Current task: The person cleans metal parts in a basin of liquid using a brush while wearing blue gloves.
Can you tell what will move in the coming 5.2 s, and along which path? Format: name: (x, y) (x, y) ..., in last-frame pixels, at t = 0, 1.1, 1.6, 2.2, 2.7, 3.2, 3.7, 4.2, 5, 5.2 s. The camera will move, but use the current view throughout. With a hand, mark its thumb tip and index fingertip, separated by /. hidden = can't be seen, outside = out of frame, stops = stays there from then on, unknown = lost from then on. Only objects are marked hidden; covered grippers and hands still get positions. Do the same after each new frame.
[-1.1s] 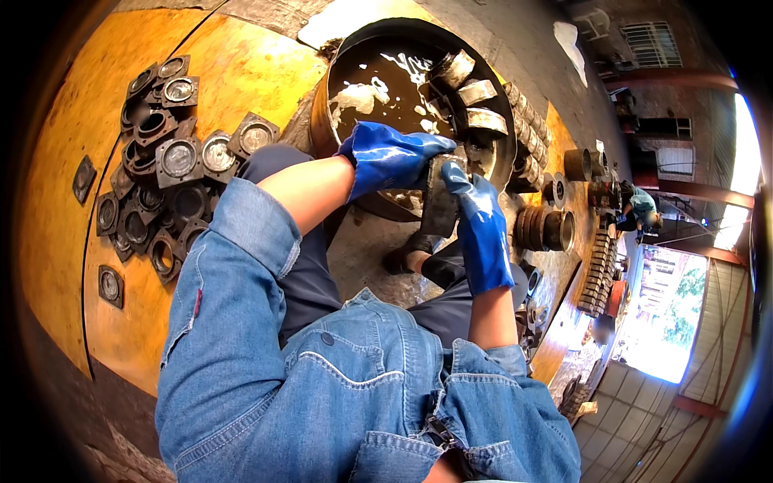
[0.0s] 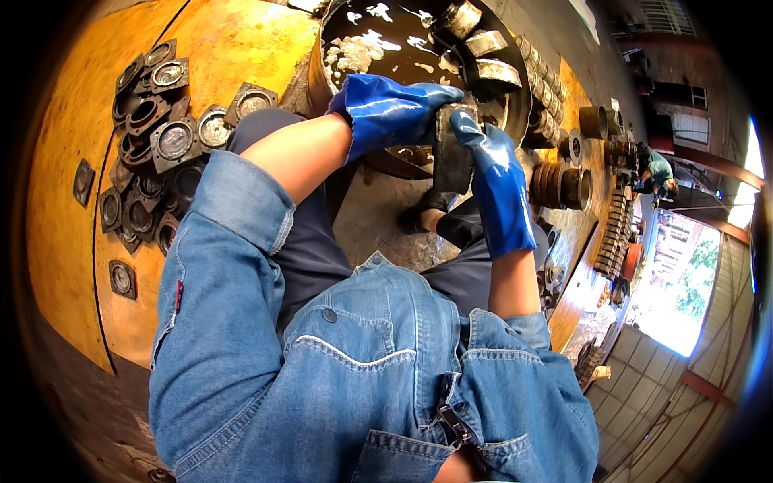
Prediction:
left hand: (460, 87)/(466, 104) (461, 99)/(470, 97) (454, 121)/(463, 101) (445, 118)/(461, 102) (452, 115)/(468, 108) (454, 101)/(467, 101) (443, 116)/(460, 101) (451, 128)/(468, 105) (461, 111)/(471, 114) (460, 111)/(468, 114)

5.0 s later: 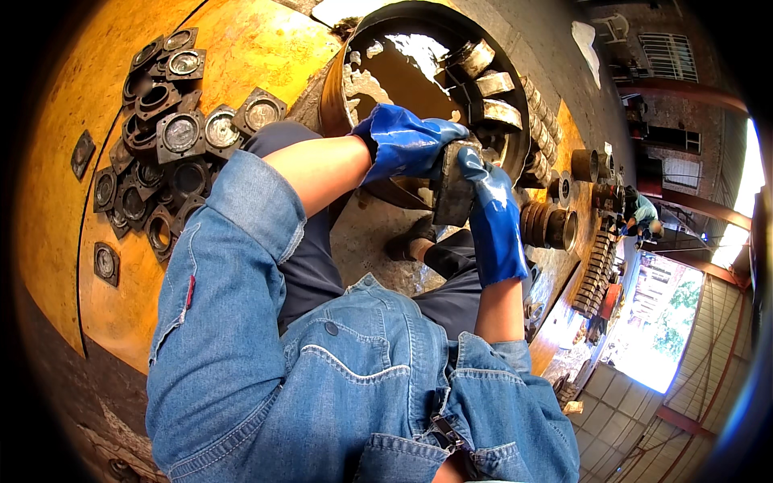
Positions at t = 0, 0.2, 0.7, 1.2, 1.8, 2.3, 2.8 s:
right hand: (473, 157)/(468, 177) (475, 158)/(469, 173) (474, 157)/(466, 172) (474, 156)/(465, 170) (473, 159)/(467, 168) (473, 158)/(465, 172) (453, 166)/(454, 180)

